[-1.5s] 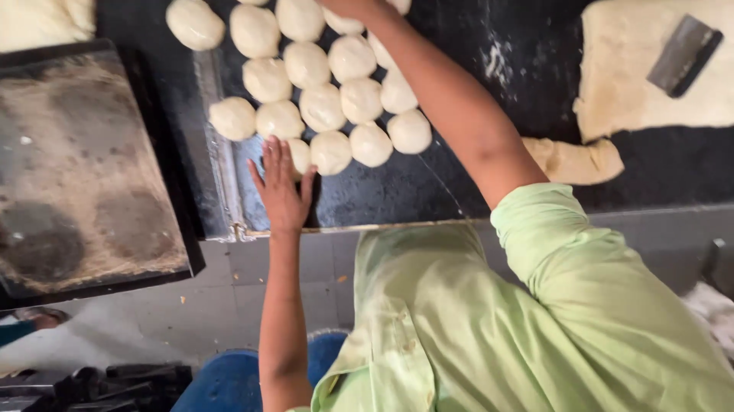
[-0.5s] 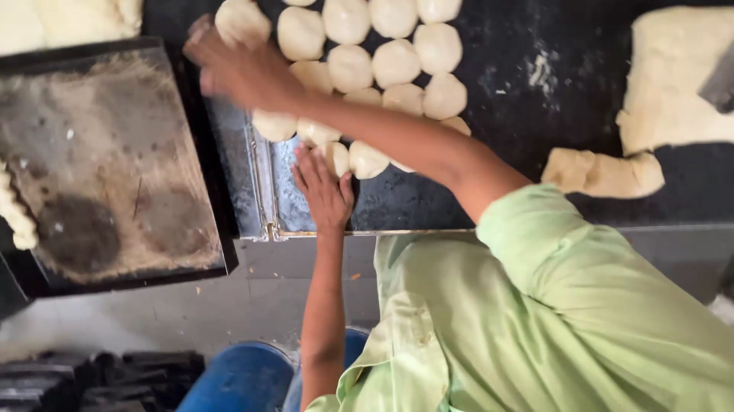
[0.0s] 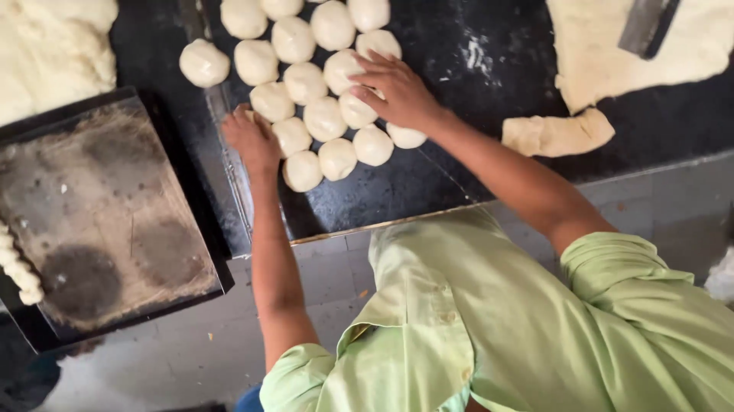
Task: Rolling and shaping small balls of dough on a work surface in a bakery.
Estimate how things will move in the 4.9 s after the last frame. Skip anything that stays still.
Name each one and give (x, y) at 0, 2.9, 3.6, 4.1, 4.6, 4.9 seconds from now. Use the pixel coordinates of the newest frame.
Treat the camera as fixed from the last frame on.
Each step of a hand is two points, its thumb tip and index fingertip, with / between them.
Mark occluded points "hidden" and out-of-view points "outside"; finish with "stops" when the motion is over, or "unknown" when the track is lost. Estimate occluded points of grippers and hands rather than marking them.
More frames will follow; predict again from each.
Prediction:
metal dough scraper with black handle: (648, 25) (648, 25) (596, 69) (547, 110) (602, 60) outside
strip of dough: (557, 134) (510, 141) (579, 157) (595, 111) stops
piece of dough: hidden hidden hidden (420, 135) (400, 62) (389, 3)
dough ball: (250, 121) (196, 136) stops
left hand: (258, 118)/(245, 106) (413, 145)/(401, 126) (432, 149)/(431, 129) (424, 134)/(421, 121) (372, 46)/(395, 38) outside
right hand: (356, 105)/(347, 78) (424, 112)/(424, 92) unknown

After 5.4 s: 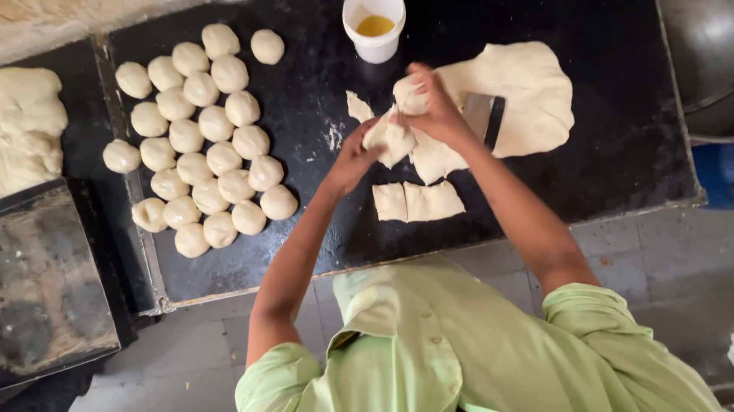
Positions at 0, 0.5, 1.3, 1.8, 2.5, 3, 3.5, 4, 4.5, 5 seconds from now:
piece of dough: (390, 137) (379, 134) (363, 122) (359, 139) (334, 128) (327, 109) hidden hidden hidden hidden
piece of dough: (390, 201) (390, 201) (390, 201) (390, 201) (390, 201) (405, 194) (415, 189) (421, 186) (388, 140) (377, 144)
small dough scrap: (411, 94) (430, 102) hidden hidden hidden (470, 150) stops
left hand: (385, 143)/(381, 115) (372, 134)/(383, 117) (357, 113)/(356, 103) (351, 131)/(364, 110) (273, 134)/(300, 82) (254, 136)/(289, 70) (293, 125)/(283, 104) (411, 181)/(409, 142) (383, 148)/(376, 116) (377, 158)/(374, 128)
right hand: (394, 119)/(403, 96) (394, 136)/(387, 120) (377, 148)/(375, 137) (361, 141)/(355, 122) (320, 151)/(313, 123) (313, 152)/(317, 118) unknown

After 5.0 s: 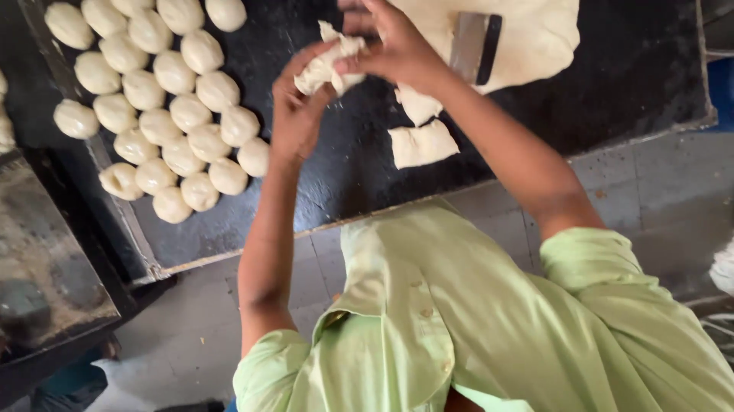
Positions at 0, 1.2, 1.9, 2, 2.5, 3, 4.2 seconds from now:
strip of dough: (423, 144) (423, 144) (423, 144) (423, 144) (423, 144) (423, 144) (416, 104)
piece of dough: (329, 66) (356, 101) (364, 74) (358, 111) (282, 92) hidden (306, 52)
left hand: (337, 87)/(331, 49) (319, 95)/(330, 68) (316, 71)/(372, 55) (276, 51)/(354, 14) (194, 94)/(203, 29) (205, 82)/(174, 34) (381, 104)/(371, 92)
right hand: (349, 64)/(344, 43) (363, 115)/(354, 70) (340, 122)/(346, 67) (334, 130)/(337, 85) (247, 99)/(246, 69) unknown

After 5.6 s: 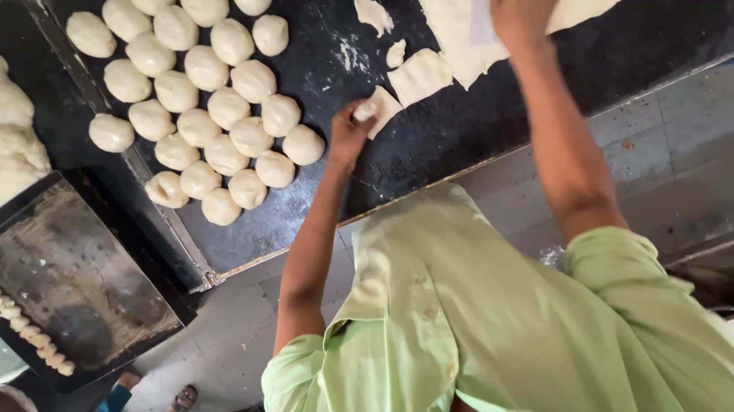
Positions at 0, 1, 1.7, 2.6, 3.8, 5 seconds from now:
piece of dough: (377, 111) (324, 59) (348, 66) (381, 43) (366, 32) (349, 125)
left hand: (374, 113)/(361, 95) (328, 67)/(329, 44) (360, 78)/(332, 59) (379, 45)/(381, 10) (368, 38)/(371, 3) (230, 154)/(198, 112)

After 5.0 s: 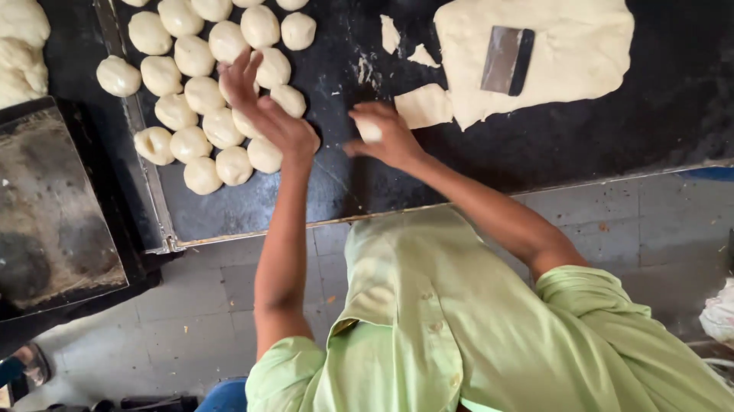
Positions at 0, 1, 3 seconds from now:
piece of dough: (368, 127) (377, 146) hidden
left hand: (257, 120)/(235, 73) (307, 86)/(368, 39) (270, 230)/(230, 226)
right hand: (351, 149)/(358, 114) (360, 146)/(372, 117) (227, 99)/(224, 67)

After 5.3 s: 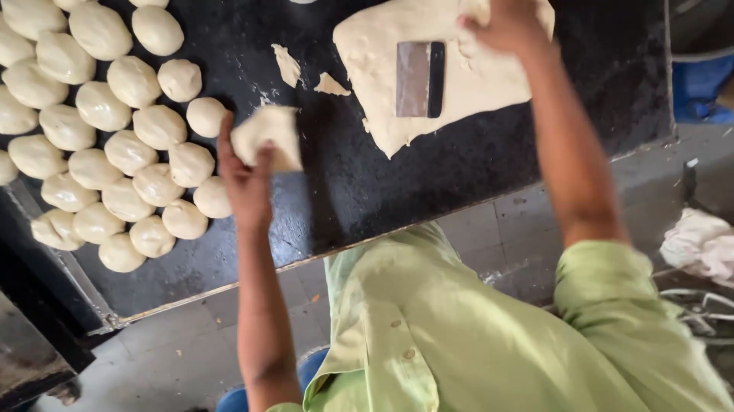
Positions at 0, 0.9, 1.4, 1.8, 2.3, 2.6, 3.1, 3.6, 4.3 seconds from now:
strip of dough: (268, 138) (246, 142) (236, 118) (241, 150) (178, 125) (221, 147) (211, 129) (234, 140) (178, 152)
left hand: (275, 143)/(242, 115) (234, 120)/(245, 111) (253, 100)/(253, 84) (256, 173)/(245, 142) (182, 124)/(166, 118) (233, 139)/(212, 132) (213, 111)/(227, 101) (202, 95)/(239, 88) (128, 152)/(134, 83)

